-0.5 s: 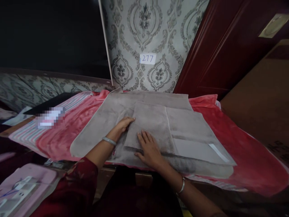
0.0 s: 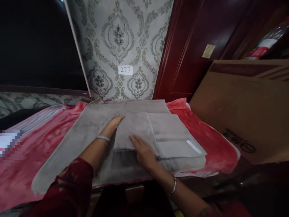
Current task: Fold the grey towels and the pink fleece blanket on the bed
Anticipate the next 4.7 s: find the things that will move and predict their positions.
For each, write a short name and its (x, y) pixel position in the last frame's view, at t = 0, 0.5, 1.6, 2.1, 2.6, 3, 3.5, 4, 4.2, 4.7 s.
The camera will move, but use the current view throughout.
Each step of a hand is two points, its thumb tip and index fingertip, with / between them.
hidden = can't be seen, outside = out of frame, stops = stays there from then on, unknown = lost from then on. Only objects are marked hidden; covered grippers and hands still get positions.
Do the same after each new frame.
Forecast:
grey towel: (154, 134) (133, 139) stops
right hand: (140, 148)/(130, 137) (103, 165)/(95, 155) (130, 127)/(131, 127) (131, 123)/(131, 124) (130, 138)/(130, 129) (124, 136)/(123, 128) (118, 134)/(115, 132) (118, 127)/(117, 122) (108, 124)/(107, 119) (106, 126)/(104, 120)

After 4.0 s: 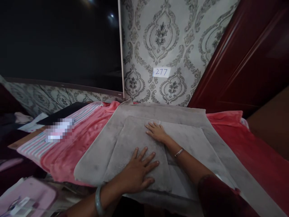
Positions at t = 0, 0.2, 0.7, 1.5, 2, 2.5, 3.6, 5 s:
grey towel: (166, 155) (166, 155) (166, 155) (166, 155) (166, 155) (153, 151) (145, 150) (143, 152)
left hand: (151, 182)/(160, 163) (151, 183)/(160, 163) (149, 179)/(161, 166) (150, 172)/(158, 162) (166, 168)/(170, 155) (139, 127)/(145, 128) unknown
right hand: (146, 131)/(144, 125) (137, 126)/(135, 120) (134, 127)/(133, 121) (216, 150)/(215, 149) (213, 151)/(209, 147) (153, 121)/(153, 108) (168, 142)/(166, 139) (145, 127)/(145, 121)

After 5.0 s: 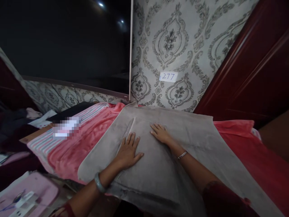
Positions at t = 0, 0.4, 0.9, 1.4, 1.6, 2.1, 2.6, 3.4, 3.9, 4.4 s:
grey towel: (148, 156) (148, 156) (148, 156) (143, 154) (143, 154) (149, 147) (177, 167) (174, 166) stops
left hand: (142, 153)/(140, 138) (143, 157)/(140, 139) (133, 188)/(138, 163) (118, 165)/(117, 154) (120, 165)/(117, 157) (120, 159)/(115, 154) (144, 121)/(140, 116) (176, 165)/(172, 148) (152, 141)/(148, 130) (193, 201)/(187, 172)
right hand: (150, 131)/(150, 124) (134, 126)/(133, 121) (135, 126)/(133, 121) (141, 123)/(144, 122) (143, 125)/(144, 123) (165, 110)/(167, 107) (205, 148)/(204, 149) (183, 150)/(184, 141) (184, 149)/(185, 140) (187, 163)/(185, 151)

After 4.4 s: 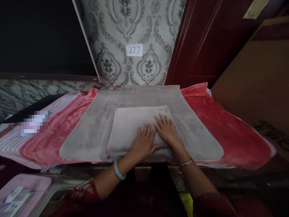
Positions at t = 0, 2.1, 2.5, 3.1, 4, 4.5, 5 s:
grey towel: (142, 127) (140, 128) (142, 111) (138, 128) stops
left hand: (159, 147)/(155, 131) (120, 109)/(115, 109) (116, 90)/(113, 88) unknown
right hand: (156, 125)/(155, 118) (164, 110)/(167, 104) (171, 94)/(171, 86) (186, 132)/(179, 126) (155, 118)/(155, 112) (154, 109)/(154, 105) (154, 114)/(154, 110)

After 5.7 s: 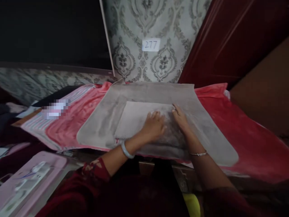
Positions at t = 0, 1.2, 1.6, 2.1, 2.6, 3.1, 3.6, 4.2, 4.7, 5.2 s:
grey towel: (147, 122) (147, 122) (147, 122) (147, 122) (147, 122) (152, 120) (154, 120) (151, 121) (151, 119) (150, 119)
left hand: (163, 126)/(161, 116) (157, 131)/(158, 120) (156, 131)/(158, 121) (156, 132)/(158, 121) (129, 121)/(127, 115) (128, 112)/(127, 111) (130, 111)/(127, 109) (130, 120)/(128, 118) (161, 125)/(163, 115) (175, 134)/(182, 127)
right hand: (172, 111)/(170, 104) (170, 128)/(171, 120) (170, 126)/(170, 119) (166, 115)/(168, 108) (177, 115)/(180, 111) (176, 117)/(178, 117) (177, 121)/(175, 117) (172, 106)/(173, 104) (175, 108)/(176, 109) (176, 110)/(176, 108)

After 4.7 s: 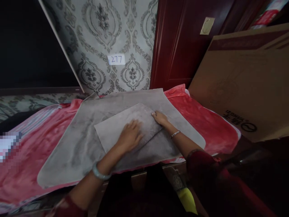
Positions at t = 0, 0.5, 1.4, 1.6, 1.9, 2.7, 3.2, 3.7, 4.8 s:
left hand: (141, 135)/(142, 124) (156, 139)/(160, 130) (127, 124)/(127, 115) (126, 127)/(125, 119) (114, 130)/(110, 122) (126, 120)/(122, 115) (109, 125)/(109, 120) (105, 124)/(107, 121) (108, 118)/(107, 117)
right hand: (152, 114)/(154, 114) (153, 115)/(153, 113) (144, 109)/(143, 104) (141, 114)/(141, 110) (142, 114)/(141, 110) (133, 112)/(132, 109) (133, 111)/(132, 108) (159, 122)/(156, 120) (150, 135)/(153, 135)

